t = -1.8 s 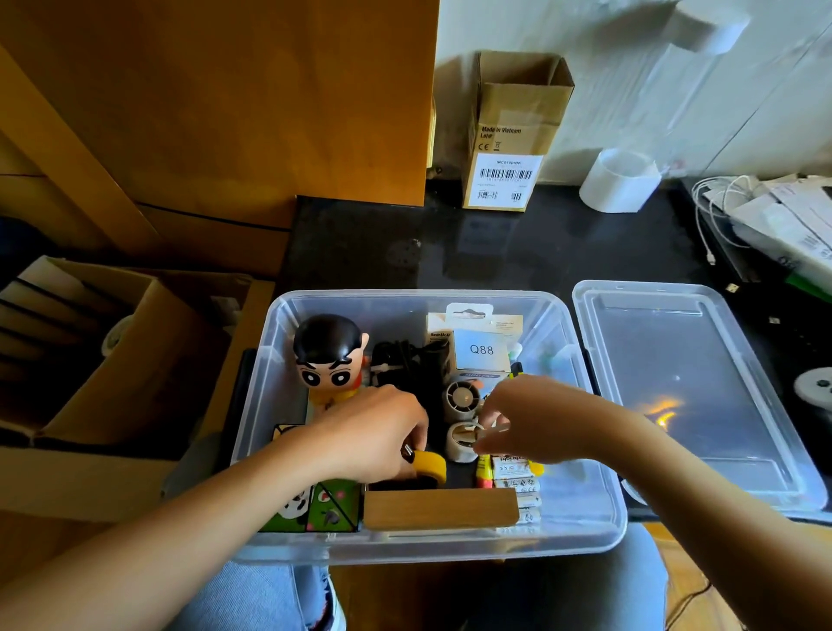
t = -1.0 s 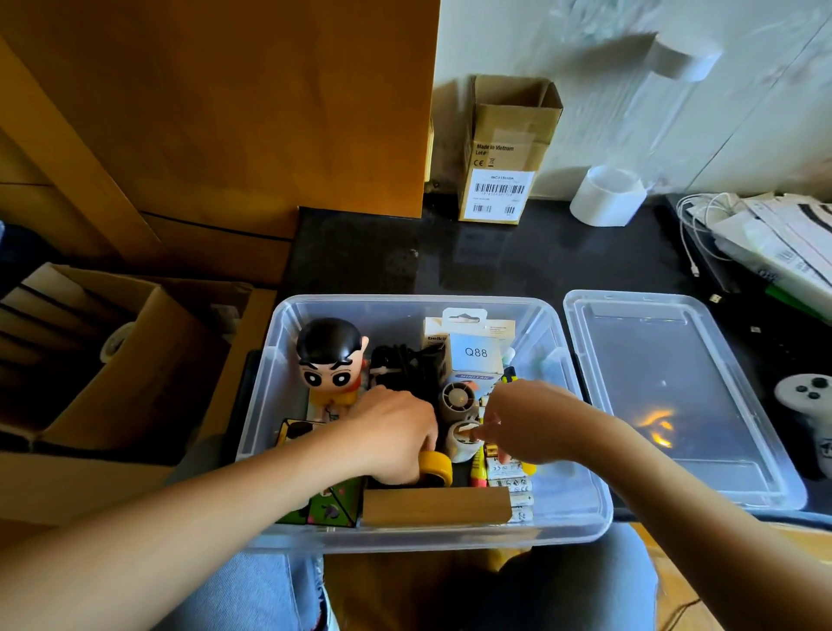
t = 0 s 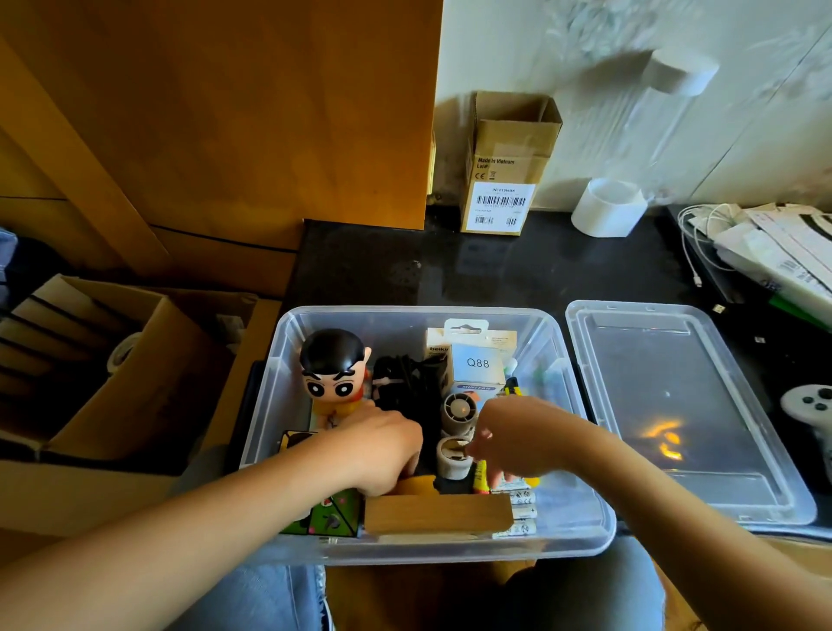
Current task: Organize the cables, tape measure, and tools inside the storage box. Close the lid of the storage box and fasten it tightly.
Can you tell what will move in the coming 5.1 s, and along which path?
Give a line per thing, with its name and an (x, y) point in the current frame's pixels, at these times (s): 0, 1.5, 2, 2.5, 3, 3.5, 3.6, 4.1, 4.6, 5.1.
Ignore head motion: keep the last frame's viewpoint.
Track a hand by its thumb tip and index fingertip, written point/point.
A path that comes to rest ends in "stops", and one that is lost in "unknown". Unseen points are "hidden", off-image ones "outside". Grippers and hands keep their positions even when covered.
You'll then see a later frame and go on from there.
coiled white cable: (455, 457) (449, 459) (463, 460) (477, 481) stops
clear plastic storage box: (426, 435) (426, 435) (426, 435) (426, 435) (426, 435) (426, 435) (426, 435) (426, 435) (423, 437) (429, 412)
left hand: (381, 457)/(402, 472) (447, 454)/(424, 452) (469, 466)/(447, 443) (422, 444)/(432, 432) (379, 468)/(389, 439) (376, 464)/(389, 441) (376, 462)/(389, 435) (283, 423)/(277, 367) (276, 406)/(266, 357) (294, 371)/(283, 325)
right hand: (469, 440)/(490, 454) (482, 453)/(484, 429) (492, 433)/(485, 434) (506, 374)/(500, 365) (406, 464)/(381, 470) (425, 454)/(404, 458) (420, 457)/(404, 455) (557, 416)/(556, 376) (572, 421)/(580, 391) (573, 382)/(579, 358)

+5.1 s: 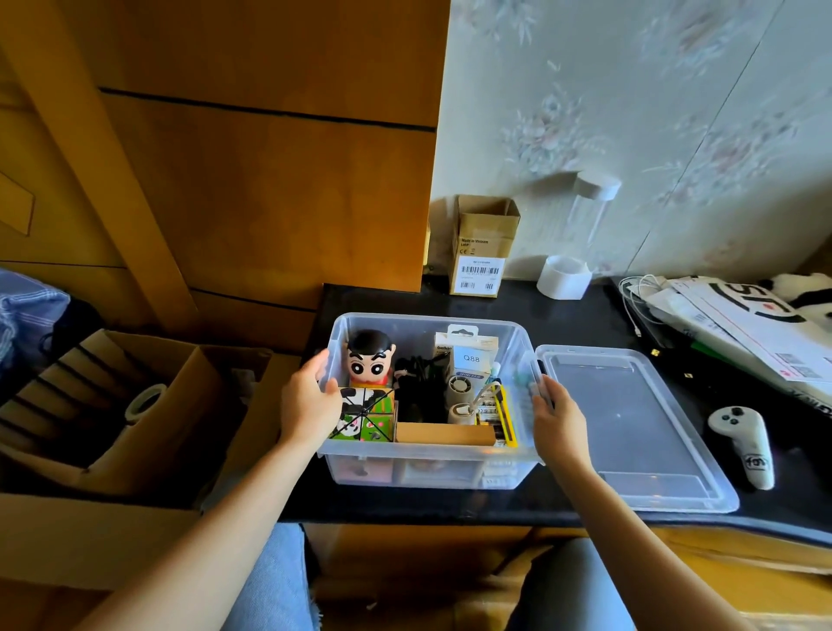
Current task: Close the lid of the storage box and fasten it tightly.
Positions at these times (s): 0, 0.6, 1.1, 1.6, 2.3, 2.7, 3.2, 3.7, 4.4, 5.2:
clear plastic box lid: (630, 424) (630, 424) (631, 432) (671, 346) (474, 278) (436, 336) (434, 369) (436, 383) (436, 400) (435, 386)
left hand: (330, 380)/(322, 347) (444, 380)/(464, 375) (512, 404)/(530, 402) (623, 427)/(627, 372) (389, 355)/(404, 315) (327, 356)/(358, 362) (329, 367)/(336, 381) (328, 369)/(316, 376) (371, 336)/(351, 306) (341, 381)/(326, 387)
right hand: (535, 386)/(539, 373) (641, 496)/(626, 521) (641, 507)/(629, 521) (657, 376)/(664, 399) (584, 321)/(605, 293) (553, 341)/(545, 332) (546, 368)/(540, 351) (548, 385)/(548, 375) (491, 337)/(512, 311) (529, 383)/(543, 387)

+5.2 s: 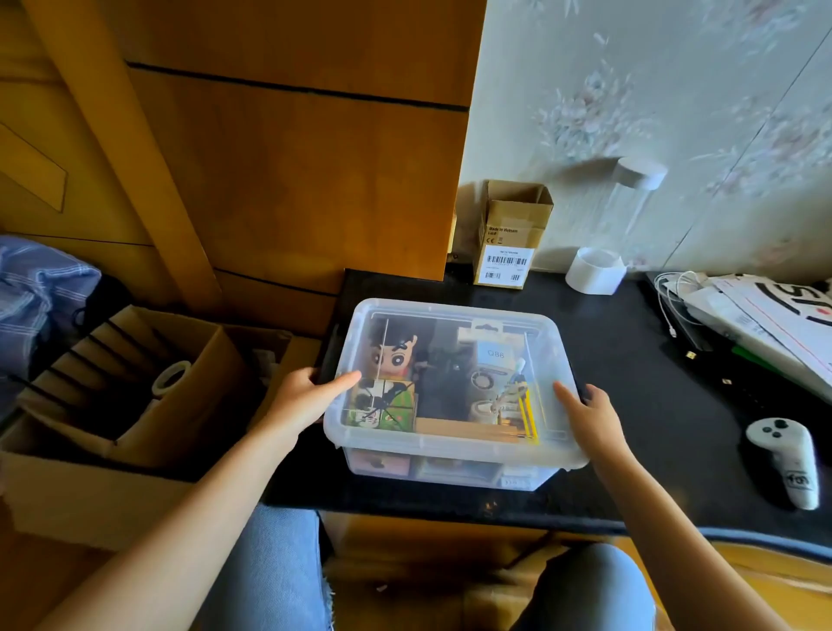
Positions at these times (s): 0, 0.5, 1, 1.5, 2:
left hand: (361, 372)/(345, 377) (352, 357)/(326, 350) (347, 349)/(337, 345) (347, 347)/(336, 334) (329, 350)/(327, 354)
right hand: (556, 384)/(570, 388) (557, 381)/(582, 383) (561, 379)/(575, 370) (554, 382)/(557, 367) (574, 382)/(569, 370)

